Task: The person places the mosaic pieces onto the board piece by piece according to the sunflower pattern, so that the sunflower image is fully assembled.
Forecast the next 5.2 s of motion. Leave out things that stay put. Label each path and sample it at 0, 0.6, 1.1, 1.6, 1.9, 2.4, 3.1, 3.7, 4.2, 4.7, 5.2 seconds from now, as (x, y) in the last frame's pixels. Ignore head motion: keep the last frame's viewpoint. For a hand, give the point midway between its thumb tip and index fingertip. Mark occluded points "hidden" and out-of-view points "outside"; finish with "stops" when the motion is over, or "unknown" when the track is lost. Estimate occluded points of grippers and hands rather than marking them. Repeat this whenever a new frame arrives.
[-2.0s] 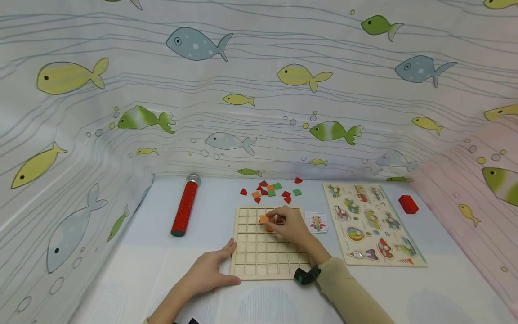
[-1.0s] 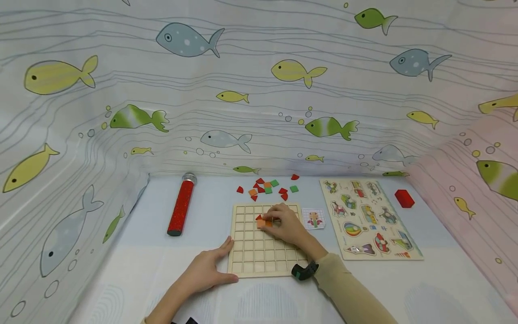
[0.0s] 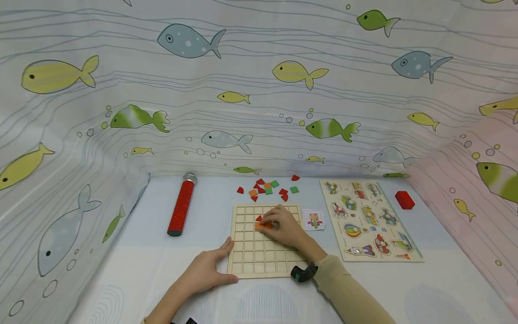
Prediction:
orange square mosaic tile: (253, 193) (253, 193) (253, 193) (253, 193) (253, 193) (253, 193) (253, 193) (252, 193) (252, 193) (256, 191) (272, 208)
right hand: (255, 229) (255, 229) (255, 228) (254, 224) (256, 214) (254, 201) (249, 191) (248, 192) (246, 193) (250, 193) (267, 209)

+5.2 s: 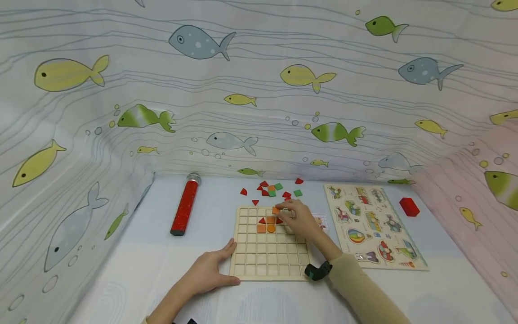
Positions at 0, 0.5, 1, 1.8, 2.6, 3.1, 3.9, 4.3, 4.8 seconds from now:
orange square mosaic tile: (276, 211) (280, 227) stops
right hand: (271, 212) (276, 230) (277, 231) (277, 231) (277, 231) (277, 230) (282, 210) (282, 204) (282, 196)

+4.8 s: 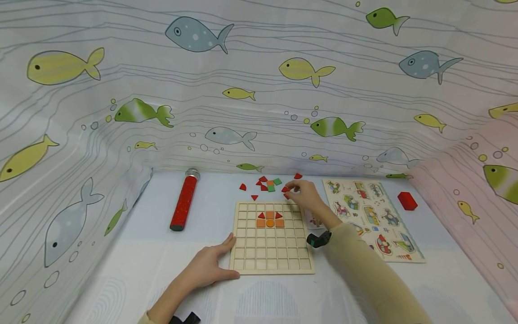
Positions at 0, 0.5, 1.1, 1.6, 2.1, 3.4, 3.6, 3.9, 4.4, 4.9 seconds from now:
orange square mosaic tile: (270, 184) (270, 184) (270, 184) (271, 183) (271, 184) (272, 215) (272, 224) (273, 229) (272, 233) (271, 233)
right hand: (281, 191) (280, 188) (269, 181) (267, 182) (266, 183) (269, 216) (270, 225) (270, 233) (268, 236) (267, 237)

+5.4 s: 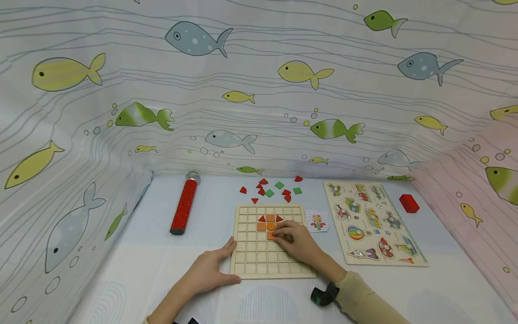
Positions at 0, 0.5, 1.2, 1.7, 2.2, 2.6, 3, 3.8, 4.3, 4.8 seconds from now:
right hand: (268, 240) (268, 239) (268, 240) (268, 239) (269, 221) (262, 205) (256, 201) (247, 199) stops

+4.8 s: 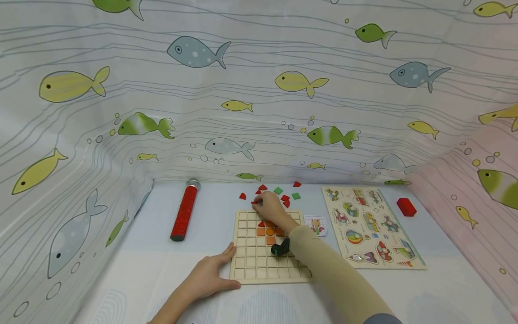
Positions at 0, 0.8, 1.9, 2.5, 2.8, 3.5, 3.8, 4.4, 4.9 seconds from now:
red triangle mosaic tile: (254, 205) (259, 212) (281, 240) stops
right hand: (247, 205) (252, 214) (275, 246) (275, 244) (274, 244) (276, 240) (278, 238) (291, 221) (274, 200)

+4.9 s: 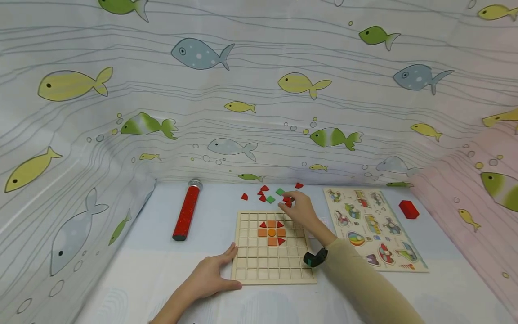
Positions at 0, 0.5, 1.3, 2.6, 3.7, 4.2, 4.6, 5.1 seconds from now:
red triangle mosaic tile: (261, 193) (261, 193) (261, 192) (263, 197) (265, 237) stops
right hand: (276, 201) (256, 194) (254, 195) (253, 199) (256, 241) (255, 245) (256, 242) (256, 241)

